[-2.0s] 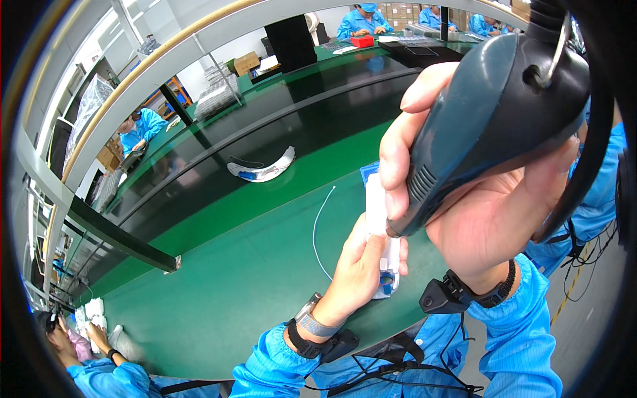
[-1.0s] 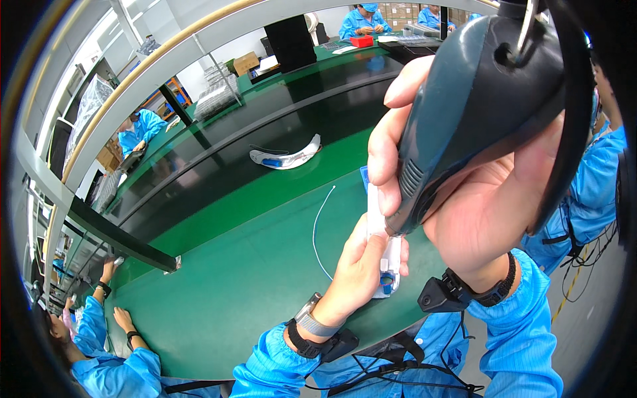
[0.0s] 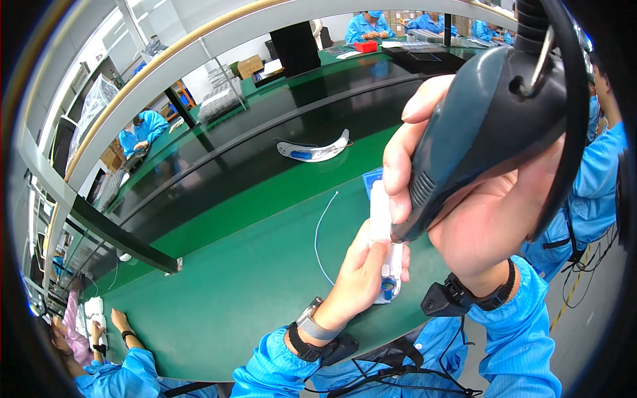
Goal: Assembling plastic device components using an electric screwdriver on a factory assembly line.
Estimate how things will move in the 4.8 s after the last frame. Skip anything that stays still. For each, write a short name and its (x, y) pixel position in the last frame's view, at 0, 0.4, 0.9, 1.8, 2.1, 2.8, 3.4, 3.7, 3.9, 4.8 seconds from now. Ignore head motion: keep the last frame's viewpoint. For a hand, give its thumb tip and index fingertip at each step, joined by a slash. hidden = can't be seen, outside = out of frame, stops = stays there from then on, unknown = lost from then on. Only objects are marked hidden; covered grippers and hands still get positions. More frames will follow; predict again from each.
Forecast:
dark electric screwdriver: (476, 134) (469, 138) (477, 136) (536, 164) (516, 182) (513, 180) (516, 159) (549, 173) (532, 174) (519, 192)
white curved plastic housing with wires: (384, 237) (384, 239) (386, 241) (374, 229) (369, 235) (371, 234) (377, 232) (401, 226) (400, 225) (406, 219)
left hand: (382, 234)/(397, 223) (384, 239)/(395, 221) (386, 238)/(397, 220) (383, 238)/(391, 218) (380, 239)/(392, 221) (383, 236)/(399, 218) (396, 248)/(400, 225) (417, 260)/(416, 228) (412, 259)/(408, 222) (411, 255)/(411, 222)
right hand: (561, 119)/(420, 101) (569, 126)/(418, 102) (563, 116)/(400, 124) (580, 159)/(523, 130) (553, 192)/(503, 156) (551, 186)/(501, 154) (565, 147)/(501, 128) unknown

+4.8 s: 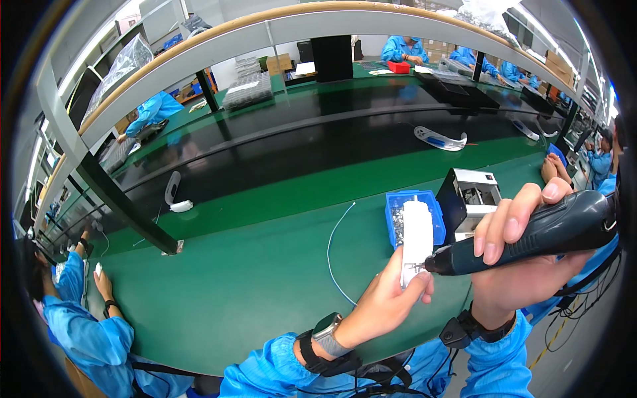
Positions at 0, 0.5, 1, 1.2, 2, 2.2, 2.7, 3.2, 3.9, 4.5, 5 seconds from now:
dark electric screwdriver: (532, 234) (524, 205) (496, 169) (488, 172) (488, 172) (488, 172) (488, 172) (488, 172) (488, 172) (488, 172) (520, 179)
white curved plastic housing with wires: (417, 243) (420, 243) (348, 164) (302, 161) (322, 161) stops
white curved plastic housing with wires: (174, 195) (174, 195) (174, 195) (174, 195) (193, 181) (177, 161) (422, 251) (413, 235) (419, 231) (427, 235) (442, 238)
left hand: (425, 277)/(429, 247) (425, 279)/(427, 248) (352, 180)/(354, 175) (302, 174)/(298, 165) (223, 197)/(217, 191) (237, 203)/(237, 195) (365, 239)/(381, 229) (379, 254)/(384, 229) (399, 271)/(395, 233) (389, 261)/(401, 245) (394, 263)/(404, 245)
right hand: (595, 233)/(548, 186) (591, 203)/(497, 166) (528, 156)/(526, 126) (456, 213)/(467, 186) (418, 224)/(417, 225) (419, 220)/(415, 216) (423, 242)/(421, 239) (400, 265)/(402, 254) (405, 273)/(410, 262) (502, 176)/(522, 144) (513, 157)/(511, 152)

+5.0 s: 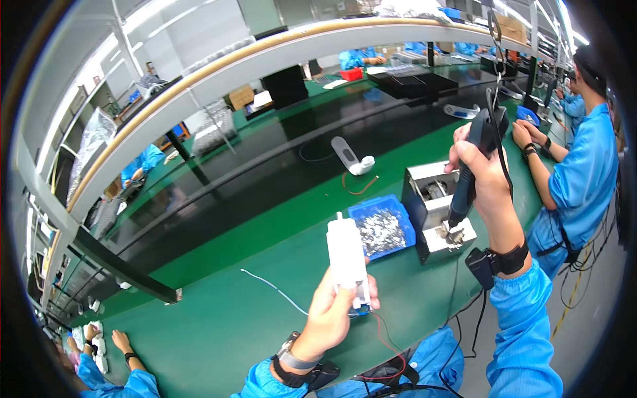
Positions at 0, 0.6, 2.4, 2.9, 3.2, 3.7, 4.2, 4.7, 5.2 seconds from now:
dark electric screwdriver: (476, 161) (493, 204) (385, 202) (488, 207) (495, 203) (485, 196) (482, 221) (449, 259) (394, 273)
white curved plastic housing with wires: (348, 264) (358, 260) (351, 298) (356, 278) (364, 271) (368, 267) (360, 278) (356, 284) (352, 277)
left hand: (352, 279)/(364, 259) (354, 280)/(364, 258) (358, 279)/(372, 259) (366, 287)/(376, 265) (364, 280)/(379, 267) (364, 280)/(381, 268) (385, 297)/(387, 271) (383, 295)/(388, 274) (383, 295)/(384, 268)
right hand: (456, 145)/(456, 139) (472, 194)/(479, 182) (359, 233)/(318, 203) (569, 186)/(452, 169) (532, 211)/(484, 180) (517, 195)/(473, 176) (569, 182)/(477, 156) (564, 224)/(454, 189) (547, 236)/(388, 224)

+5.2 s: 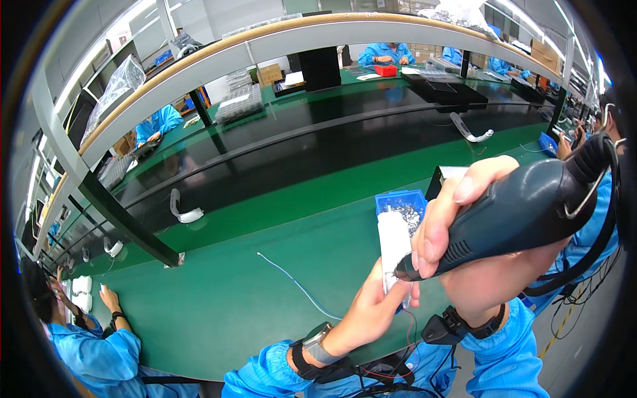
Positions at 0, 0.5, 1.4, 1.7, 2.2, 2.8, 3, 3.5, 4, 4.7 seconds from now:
dark electric screwdriver: (503, 219) (523, 197) (459, 146) stops
white curved plastic housing with wires: (396, 255) (414, 254) (326, 157) stops
white curved plastic housing with wires: (112, 248) (112, 248) (112, 248) (112, 248) (112, 248) (112, 248) (112, 248) (112, 248) (112, 248) (135, 206)
left hand: (409, 282)/(412, 255) (409, 280)/(416, 258) (325, 212)/(316, 196) (327, 228)/(331, 220) (330, 227)/(336, 222) (330, 223)/(337, 218) (329, 225)/(336, 220) (333, 231)/(339, 224) (196, 219)/(193, 214) (184, 209)/(180, 208)
right hand: (584, 217)/(468, 192) (582, 184)/(504, 155) (402, 239)/(399, 233) (398, 234)/(400, 232) (409, 220)/(407, 217) (375, 232)/(368, 227) (348, 247)/(339, 242) (341, 262)/(339, 260) (339, 264)/(336, 264) (344, 264)/(343, 262)

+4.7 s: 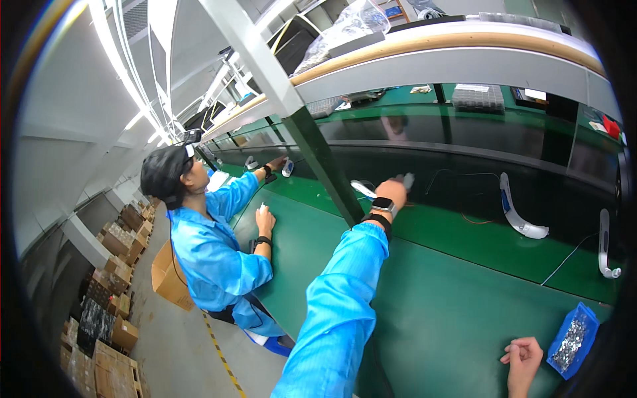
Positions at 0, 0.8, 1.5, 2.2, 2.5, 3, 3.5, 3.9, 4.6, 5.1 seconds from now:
left hand: (397, 186)/(393, 182) (546, 382)/(559, 354) outside/(541, 386) outside/(538, 397) outside outside/(548, 386) outside/(545, 385) outside/(544, 385) outside/(546, 384) outside/(550, 383)

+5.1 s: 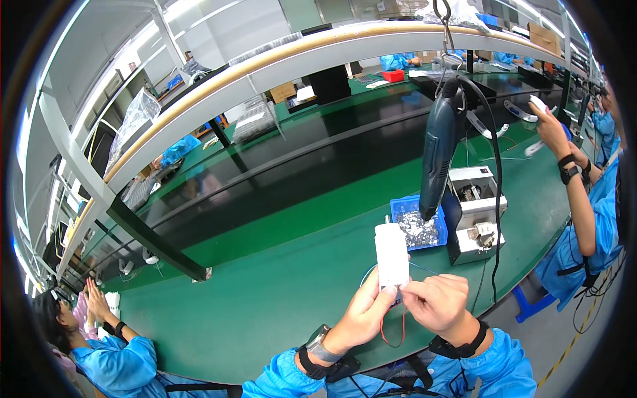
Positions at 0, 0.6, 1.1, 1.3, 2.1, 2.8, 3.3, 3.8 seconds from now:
dark electric screwdriver: (439, 149) (439, 149) (527, 181) (522, 199) (503, 157) (461, 184) (463, 188) (530, 191)
white curved plastic housing with wires: (392, 259) (394, 256) (393, 246) (393, 248) (398, 258) (401, 260) (407, 258) (402, 259)
left hand: (392, 286)/(401, 259) (391, 271)/(408, 264) (397, 255)/(410, 252) (392, 254)/(406, 249) (398, 259)/(416, 256) (400, 260)/(416, 259) (402, 264)/(416, 255) (403, 266)/(417, 258)
right hand: (404, 291)/(407, 285) (477, 152)/(485, 120) (507, 173)/(512, 152) (504, 193)/(518, 171) (497, 168)/(482, 124) (540, 159)/(418, 161) (551, 178)/(421, 172) (579, 183)/(503, 164)

